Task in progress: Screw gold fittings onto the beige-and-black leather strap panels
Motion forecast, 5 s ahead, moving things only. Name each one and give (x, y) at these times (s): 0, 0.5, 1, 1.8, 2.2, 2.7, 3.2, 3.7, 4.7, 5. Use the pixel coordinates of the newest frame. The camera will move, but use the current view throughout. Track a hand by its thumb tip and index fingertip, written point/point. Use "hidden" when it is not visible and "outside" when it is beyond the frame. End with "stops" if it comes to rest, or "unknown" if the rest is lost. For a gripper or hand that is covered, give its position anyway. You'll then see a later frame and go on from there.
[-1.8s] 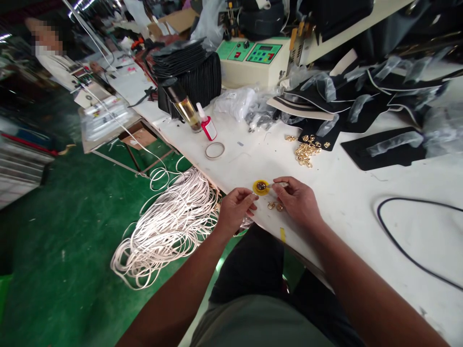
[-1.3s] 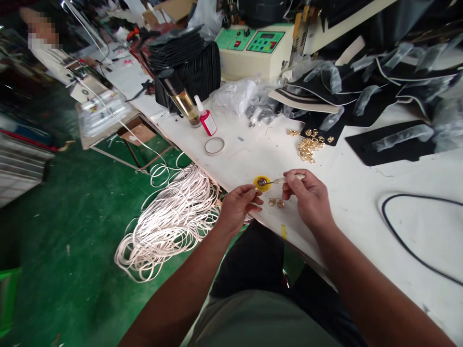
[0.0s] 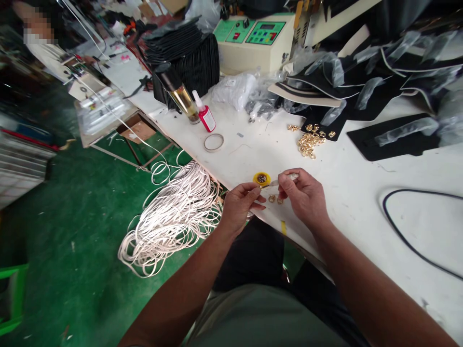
small white-handled screwdriver: (279, 181) (301, 170) (339, 154) (347, 152) (320, 163) (297, 177) (298, 178) (297, 179) (292, 178) (311, 166)
small gold fitting: (260, 188) (271, 197) hidden hidden hidden hidden hidden hidden hidden hidden
small gold fitting: hidden hidden hidden hidden (281, 175) (275, 187) (276, 188) (275, 189) (268, 191) (276, 204)
left hand: (263, 189)/(259, 188) (270, 198)/(270, 197) (282, 181)/(282, 177) (300, 149)/(300, 150) (286, 179)/(280, 173) (283, 192)/(277, 186) (280, 192)/(276, 190) (274, 193)/(276, 188) (270, 195)/(268, 194) (274, 206)/(272, 207)
right hand: (279, 177)/(280, 180) (306, 162)/(303, 172) (353, 147)/(343, 158) (367, 142)/(351, 150) (335, 153)/(326, 161) (299, 171)/(298, 177) (300, 171)/(299, 177) (295, 174)/(296, 177) (296, 173)/(291, 176) (316, 158)/(311, 166)

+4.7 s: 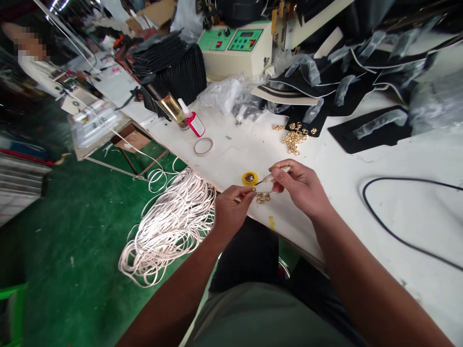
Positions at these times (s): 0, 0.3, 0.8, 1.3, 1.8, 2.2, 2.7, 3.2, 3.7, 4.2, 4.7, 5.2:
small white-handled screwdriver: (272, 175) (289, 163) (333, 144) (332, 143) (274, 169) (263, 177) (265, 172) (264, 179) (263, 180) (266, 181) (268, 183) (325, 147)
small gold fitting: (254, 190) (263, 201) hidden hidden hidden hidden hidden hidden hidden hidden hidden hidden
small gold fitting: hidden hidden hidden hidden (241, 152) (243, 190) (247, 189) (249, 189) (249, 189) (251, 191) (255, 194) hidden
left hand: (255, 193)/(254, 192) (262, 204)/(260, 205) (275, 173)/(275, 168) (293, 149)/(290, 152) (245, 148)/(240, 151) (244, 190)/(241, 192) (248, 190)/(245, 191) (249, 192)/(247, 191) (249, 192)/(248, 191) (251, 193)/(250, 193) (252, 196)/(252, 198) (252, 192)/(251, 187)
right hand: (274, 170)/(272, 173) (292, 155)/(290, 163) (348, 136)/(337, 143) (349, 133)/(337, 142) (271, 168)/(270, 168) (257, 178)/(259, 176) (262, 173)/(264, 170) (261, 176)/(263, 177) (260, 178)/(262, 178) (259, 177)/(266, 182) (263, 177)/(271, 186) (337, 136)/(327, 150)

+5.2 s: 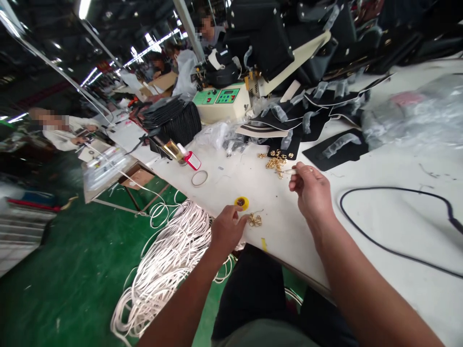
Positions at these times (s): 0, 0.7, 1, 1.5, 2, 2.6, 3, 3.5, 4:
small white-handled screwdriver: (292, 171) (305, 162) (298, 167) (262, 199) (261, 200) (261, 202) (260, 203) (269, 179) (257, 206)
small gold fitting: hidden hidden (275, 184) (248, 213) (249, 212) (249, 214) (250, 218) hidden hidden
left hand: (244, 215)/(243, 211) (282, 175)/(280, 178) (277, 185)/(273, 186) (251, 216)/(246, 214) (251, 214)/(248, 213) (251, 215)/(248, 214) (251, 218)/(249, 219) (266, 229)/(268, 228) (258, 248)/(258, 238)
right hand: (297, 163)/(295, 173) (315, 154)/(309, 162) (305, 159)/(302, 168) (258, 194)/(262, 197) (258, 195)/(262, 198) (257, 201)/(258, 201) (253, 200)/(265, 207) (272, 182)/(273, 177) (258, 216)/(262, 204)

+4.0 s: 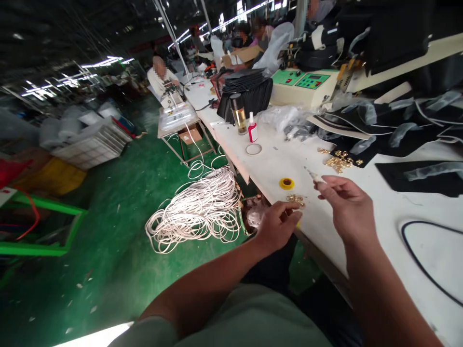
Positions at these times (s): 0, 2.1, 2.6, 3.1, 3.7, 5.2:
small white-handled screwdriver: (317, 178) hidden hidden hidden (227, 196) (244, 211)
crumpled white cloth: hidden hidden hidden hidden (225, 192) (234, 200)

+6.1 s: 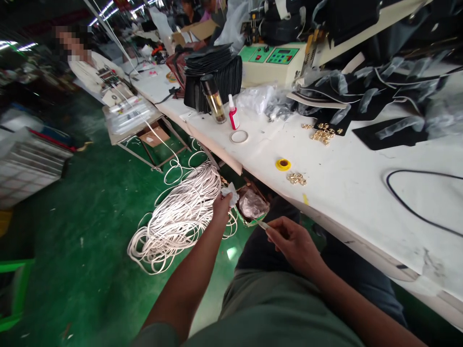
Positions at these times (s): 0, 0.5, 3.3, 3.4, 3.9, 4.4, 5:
small white-handled screwdriver: (263, 226) (265, 217) hidden (236, 197) (260, 212) (264, 215) (266, 217)
small flat metal plate: (265, 135) (265, 135) (251, 155) (243, 178) (265, 208) (267, 216) (270, 219)
right hand: (265, 230)/(268, 236) (268, 218)/(269, 223) (250, 146)/(250, 151) (246, 171)/(246, 174) (265, 208)/(266, 212) (269, 215)/(276, 225) (272, 219)/(278, 236)

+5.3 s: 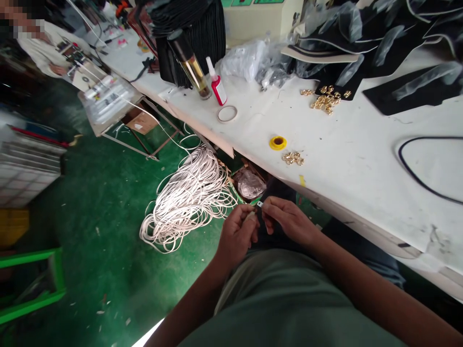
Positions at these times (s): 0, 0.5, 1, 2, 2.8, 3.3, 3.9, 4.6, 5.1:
small white-handled screwdriver: (252, 212) (251, 215) (251, 218) (251, 219) (256, 221) (258, 222) (258, 218) (263, 219) (262, 224)
small flat metal plate: (260, 204) (255, 211) (255, 213) (255, 216) (258, 219) (287, 201) (283, 206) (285, 205) (294, 207)
left hand: (257, 214)/(258, 214) (256, 214)/(258, 221) (253, 221)/(255, 228) (251, 220)/(254, 224) (260, 222)/(258, 225) (256, 221)/(258, 224) (258, 222)/(259, 223) stops
right hand: (261, 204)/(268, 221) (257, 210)/(269, 229) (262, 206)/(270, 222) (258, 215)/(266, 231) (260, 217)/(267, 234) (279, 202)/(286, 216) (280, 203)/(287, 218) (285, 206)/(291, 220) (285, 202)/(293, 218)

